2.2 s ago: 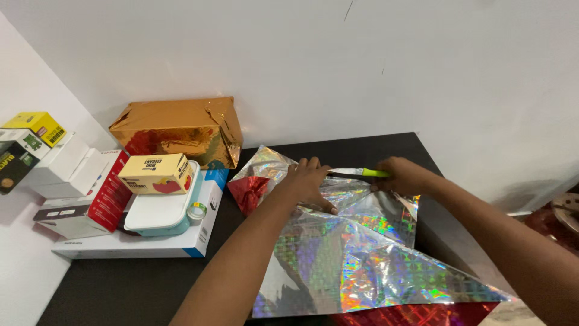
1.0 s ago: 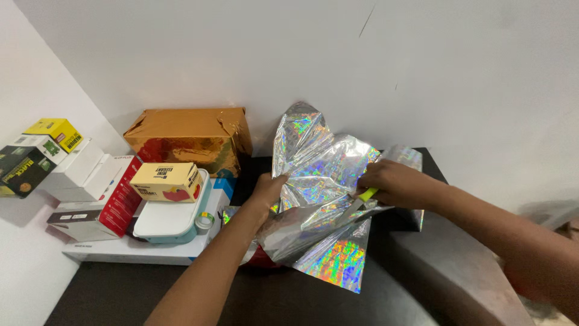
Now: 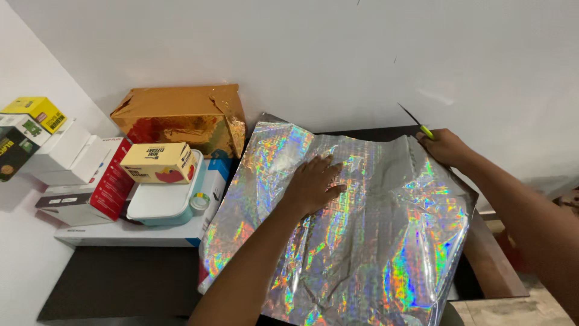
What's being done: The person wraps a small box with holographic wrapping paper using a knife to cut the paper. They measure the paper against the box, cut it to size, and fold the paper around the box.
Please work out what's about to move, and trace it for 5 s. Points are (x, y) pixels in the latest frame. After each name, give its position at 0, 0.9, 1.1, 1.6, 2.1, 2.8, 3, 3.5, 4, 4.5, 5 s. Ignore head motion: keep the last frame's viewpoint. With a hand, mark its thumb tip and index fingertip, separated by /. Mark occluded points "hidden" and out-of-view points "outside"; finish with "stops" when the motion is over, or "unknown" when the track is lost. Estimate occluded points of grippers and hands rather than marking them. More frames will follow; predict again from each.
holographic wrapping paper: (348, 226) (361, 216) (362, 214) (374, 205) (368, 213) (376, 218) (382, 217) (385, 215) (388, 202) stops
green-handled knife: (421, 126) (454, 73) (435, 86) (445, 54) (356, 165) (391, 162) (401, 162) (405, 148) (319, 150) (316, 156) (315, 156)
left hand: (341, 188)/(337, 164) (343, 182)/(336, 158) (342, 182)/(335, 158) (337, 176)/(328, 153) (342, 175)/(330, 151) (297, 167)/(285, 145) (298, 165)/(286, 145) (297, 164)/(286, 143) (298, 166)/(286, 145) (297, 160)/(286, 140) (198, 162)/(160, 143)
right hand: (417, 135)/(426, 151) (452, 92)/(455, 98) (456, 90)/(459, 88) (457, 66)/(459, 64) (365, 170)/(356, 151) (397, 169)/(391, 151) (404, 167)/(398, 150) (410, 151)/(406, 133) (316, 153)/(324, 154) (316, 161)/(322, 158) (314, 161)/(322, 160)

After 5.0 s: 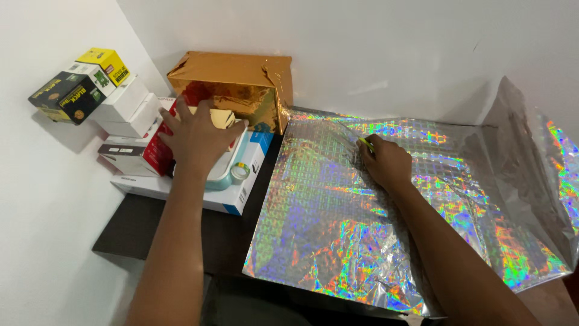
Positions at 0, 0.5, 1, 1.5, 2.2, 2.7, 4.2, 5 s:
holographic wrapping paper: (430, 204) (430, 204) (430, 204) (430, 204) (429, 204) (435, 214) (444, 208) (446, 204)
green-handled knife: (361, 139) (361, 141) (365, 139) (371, 136) (368, 138) (399, 145) (390, 131) (392, 130)
small cream-yellow box: (217, 120) (235, 103) (350, 160) (340, 134) (347, 139) (347, 139) (340, 135) (344, 130)
left hand: (245, 127)/(209, 102) (265, 117)/(234, 81) (354, 183)/(362, 139) (337, 167)/(332, 121) (335, 173)/(313, 139) (352, 191)/(324, 159) (343, 171)/(337, 136) (331, 156)/(330, 130)
right hand: (360, 144)/(367, 145) (359, 146)/(367, 147) (363, 143)/(368, 143) (369, 137)/(373, 141) (367, 139)/(371, 143) (401, 150)/(403, 153) (387, 133)/(391, 159) (390, 132)/(391, 155)

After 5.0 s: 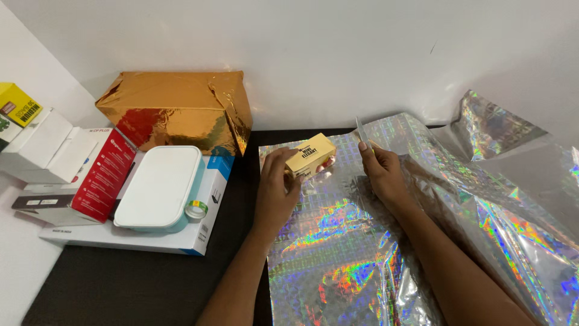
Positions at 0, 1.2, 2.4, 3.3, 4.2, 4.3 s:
holographic wrapping paper: (430, 213) (432, 213) (424, 228) (432, 207) (435, 215) (438, 214)
green-handled knife: (365, 140) (365, 138) (361, 148) (353, 144) (364, 142) (363, 141)
small cream-yellow box: (310, 156) (322, 169) stops
left hand: (302, 179)/(297, 150) (285, 171)/(285, 150) (295, 183)/(289, 162) (314, 196)/(297, 167) (319, 191)/(298, 158) (332, 190)/(308, 147)
right hand: (362, 143)/(367, 167) (363, 143)/(362, 163) (361, 149)/(359, 141) (351, 147)/(350, 134) (359, 145)/(364, 133) (358, 146)/(362, 132)

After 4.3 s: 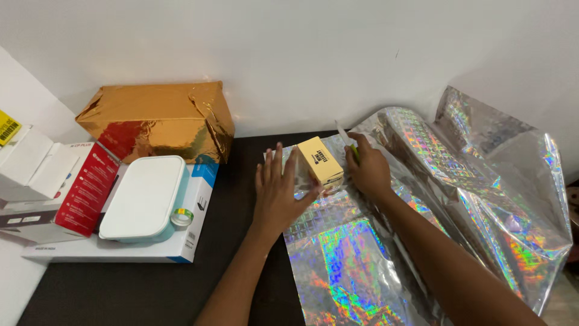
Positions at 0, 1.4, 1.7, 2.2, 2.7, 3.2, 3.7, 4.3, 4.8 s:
holographic wrapping paper: (425, 208) (424, 200) (431, 205) (443, 201) (449, 213) (445, 216) (437, 215) (439, 217) (432, 216)
green-handled knife: (350, 144) (342, 152) (343, 149) (349, 149) (342, 150) (337, 149) (336, 150) (332, 150) (325, 152)
small cream-yellow box: (320, 162) (305, 160) (305, 163) (307, 169) (315, 166) stops
left hand: (323, 191)/(298, 151) (302, 154)/(303, 142) (300, 152)/(300, 140) (302, 158)/(299, 145) (308, 133)/(309, 130) (310, 142)/(316, 135) (305, 146)/(311, 138) (298, 155)/(307, 145) (300, 155)/(313, 143)
right hand: (346, 148)/(349, 135) (344, 161)/(343, 143) (343, 157)/(342, 140) (345, 154)/(342, 140) (341, 155)/(340, 138) (338, 159)/(336, 141) (336, 158)/(335, 141) (334, 158)/(331, 143) (329, 160)/(327, 143)

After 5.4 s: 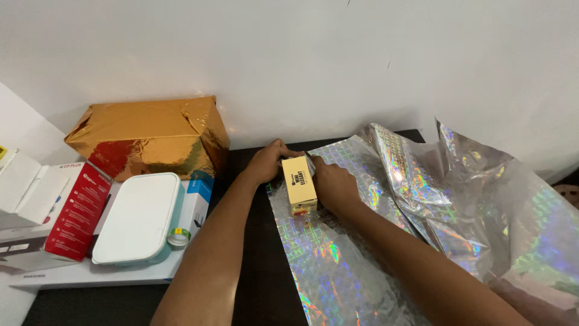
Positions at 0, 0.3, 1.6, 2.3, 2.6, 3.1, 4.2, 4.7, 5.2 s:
holographic wrapping paper: (421, 226) (424, 230) (431, 235) (409, 221) (412, 218) (415, 220) (410, 214) stops
green-handled knife: (311, 163) (311, 162) (317, 159) (322, 164) (324, 164) (328, 170) (321, 167) (320, 165) (319, 152)
left hand: (289, 165)/(303, 154) (294, 163)/(301, 155) (295, 167)/(298, 149) (302, 169)/(300, 159) (302, 162)/(296, 140) (298, 155)/(296, 136) (299, 163)/(287, 138) (300, 175)/(301, 163) (299, 174)/(300, 160)
right hand: (315, 177)/(316, 161) (314, 178)/(315, 157) (322, 177)/(321, 156) (320, 174)/(321, 156) (322, 171)/(322, 154) (326, 174)/(324, 164) (318, 174)/(315, 162) (319, 169)/(315, 159) (323, 155)/(318, 148)

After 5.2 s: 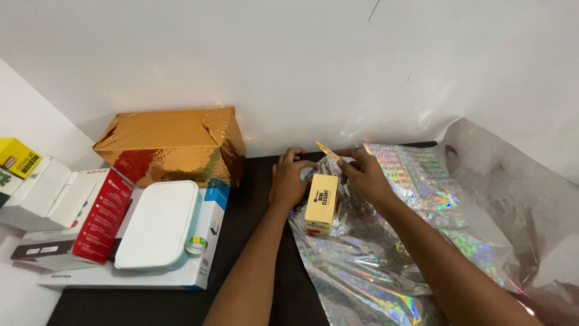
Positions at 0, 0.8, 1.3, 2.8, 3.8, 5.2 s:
holographic wrapping paper: (430, 222) (454, 229) (454, 229) (438, 230) (440, 233) (447, 229)
green-handled knife: (337, 158) (391, 181) (373, 167) (339, 171) stops
left hand: (315, 180)/(316, 166) (317, 174)/(316, 150) (322, 172)/(313, 162) (318, 160)/(312, 154) (318, 158)/(316, 142) (323, 152)/(317, 150)
right hand: (340, 163)/(335, 155) (397, 193)/(394, 177) (379, 179)/(377, 164) (344, 175)/(339, 162) (342, 178)/(337, 164) (339, 179)/(335, 167)

